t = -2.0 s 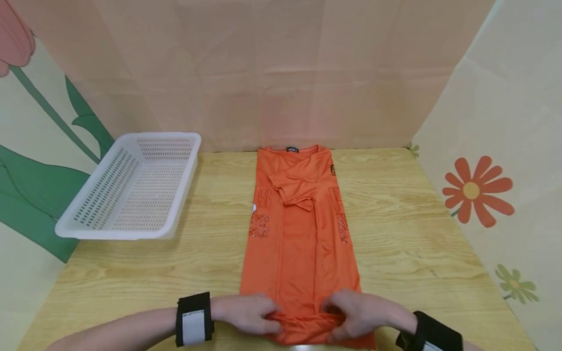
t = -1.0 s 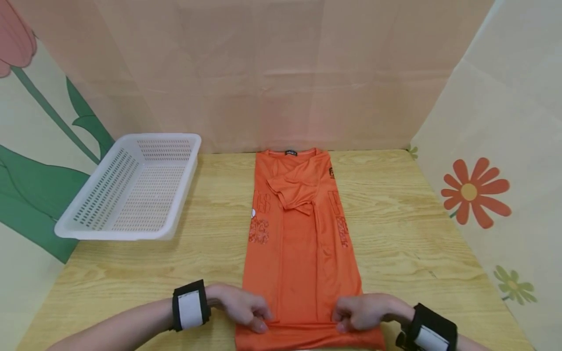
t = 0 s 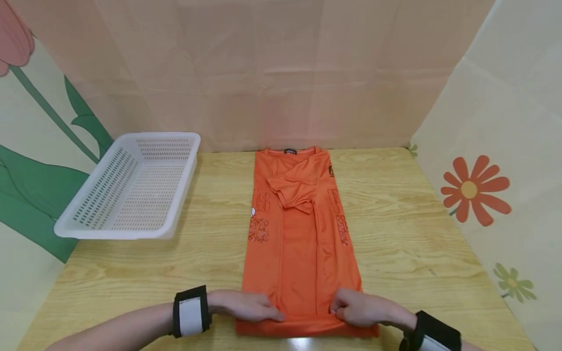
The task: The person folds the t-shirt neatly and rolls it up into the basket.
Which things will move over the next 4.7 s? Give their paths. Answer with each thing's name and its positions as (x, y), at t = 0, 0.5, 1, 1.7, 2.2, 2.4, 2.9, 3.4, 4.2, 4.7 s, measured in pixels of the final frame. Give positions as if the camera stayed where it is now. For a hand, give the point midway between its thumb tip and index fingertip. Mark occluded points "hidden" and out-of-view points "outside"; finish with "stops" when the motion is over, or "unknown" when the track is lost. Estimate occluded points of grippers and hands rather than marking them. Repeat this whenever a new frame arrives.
left hand: (288, 323) (292, 322) (288, 319) (279, 318) (281, 314) (282, 312) (283, 309) (292, 324) (285, 318) (286, 308)
right hand: (353, 314) (358, 326) (348, 322) (355, 315) (358, 314) (360, 311) (346, 315) (358, 324) (352, 318) (354, 305)

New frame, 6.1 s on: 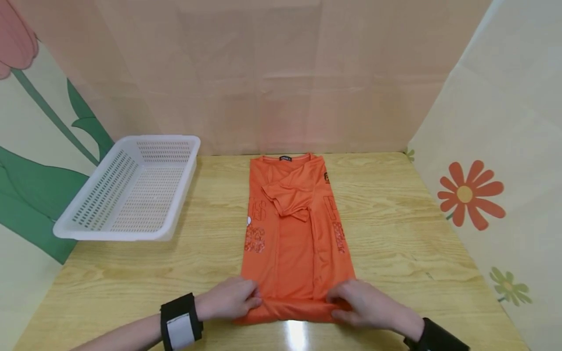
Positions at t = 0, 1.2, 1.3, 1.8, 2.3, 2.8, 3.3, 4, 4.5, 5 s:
left hand: (272, 304) (278, 303) (278, 302) (278, 301) (287, 306) (276, 302) (279, 300) (280, 302) (276, 304) (275, 299)
right hand: (342, 312) (336, 309) (338, 309) (346, 309) (347, 303) (341, 302) (345, 298) (343, 294) stops

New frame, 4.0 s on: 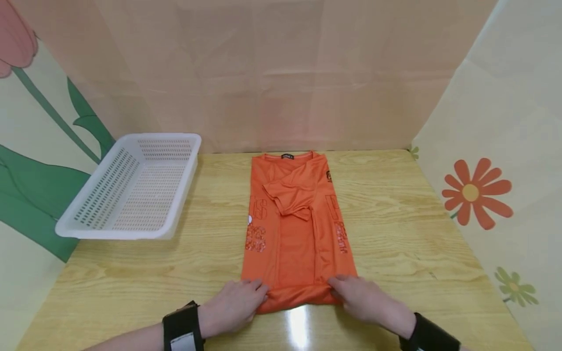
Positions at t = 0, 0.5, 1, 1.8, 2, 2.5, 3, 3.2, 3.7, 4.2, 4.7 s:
left hand: (281, 301) (277, 304) (276, 299) (288, 300) (286, 295) (286, 288) (289, 289) (288, 284) (292, 283) (294, 281) (293, 279)
right hand: (345, 294) (344, 293) (344, 293) (341, 293) (335, 292) (338, 288) (335, 287) (329, 289) (333, 285) (335, 283) (331, 276)

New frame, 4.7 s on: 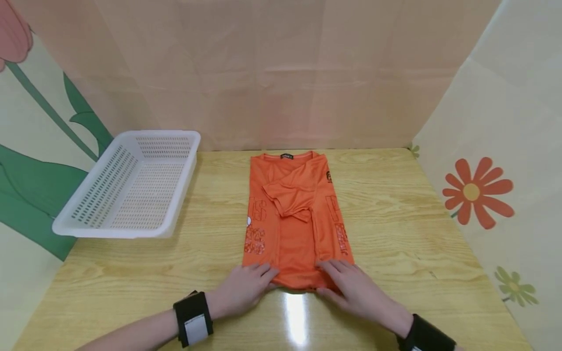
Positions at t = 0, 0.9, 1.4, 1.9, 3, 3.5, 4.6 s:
left hand: (292, 279) (288, 276) (285, 273) (289, 273) (284, 266) (287, 265) (290, 263)
right hand: (330, 277) (341, 276) (332, 275) (332, 271) (337, 268) (336, 265) (332, 261)

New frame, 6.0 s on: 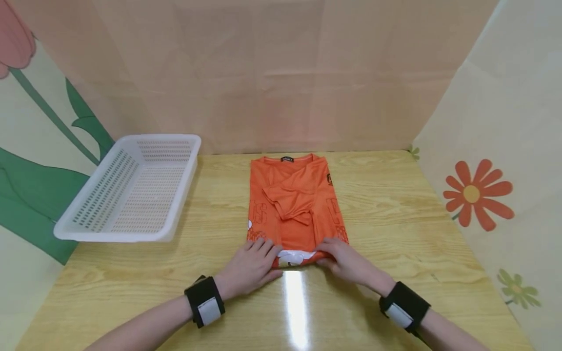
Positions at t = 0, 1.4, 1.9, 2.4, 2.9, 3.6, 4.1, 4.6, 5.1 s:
orange t-shirt: (294, 212) (294, 207) (294, 207) (294, 206) (294, 204) (293, 202) (293, 200) stops
left hand: (295, 260) (295, 251) (292, 248) (293, 245) (292, 243) (290, 238) stops
right hand: (329, 259) (328, 251) (325, 246) (325, 246) (326, 242) (327, 239) (329, 234) stops

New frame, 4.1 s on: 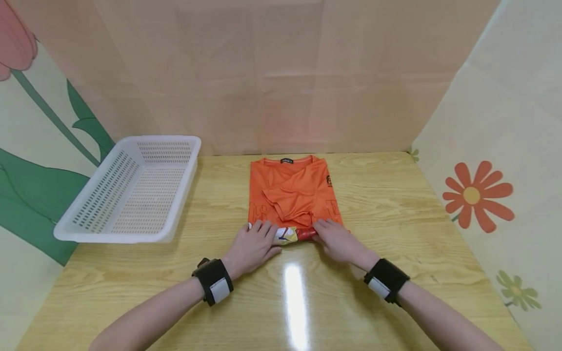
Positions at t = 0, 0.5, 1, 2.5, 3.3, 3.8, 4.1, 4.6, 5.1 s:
left hand: (292, 238) (289, 237) (290, 235) (288, 235) (285, 239) (285, 235) (283, 236) stops

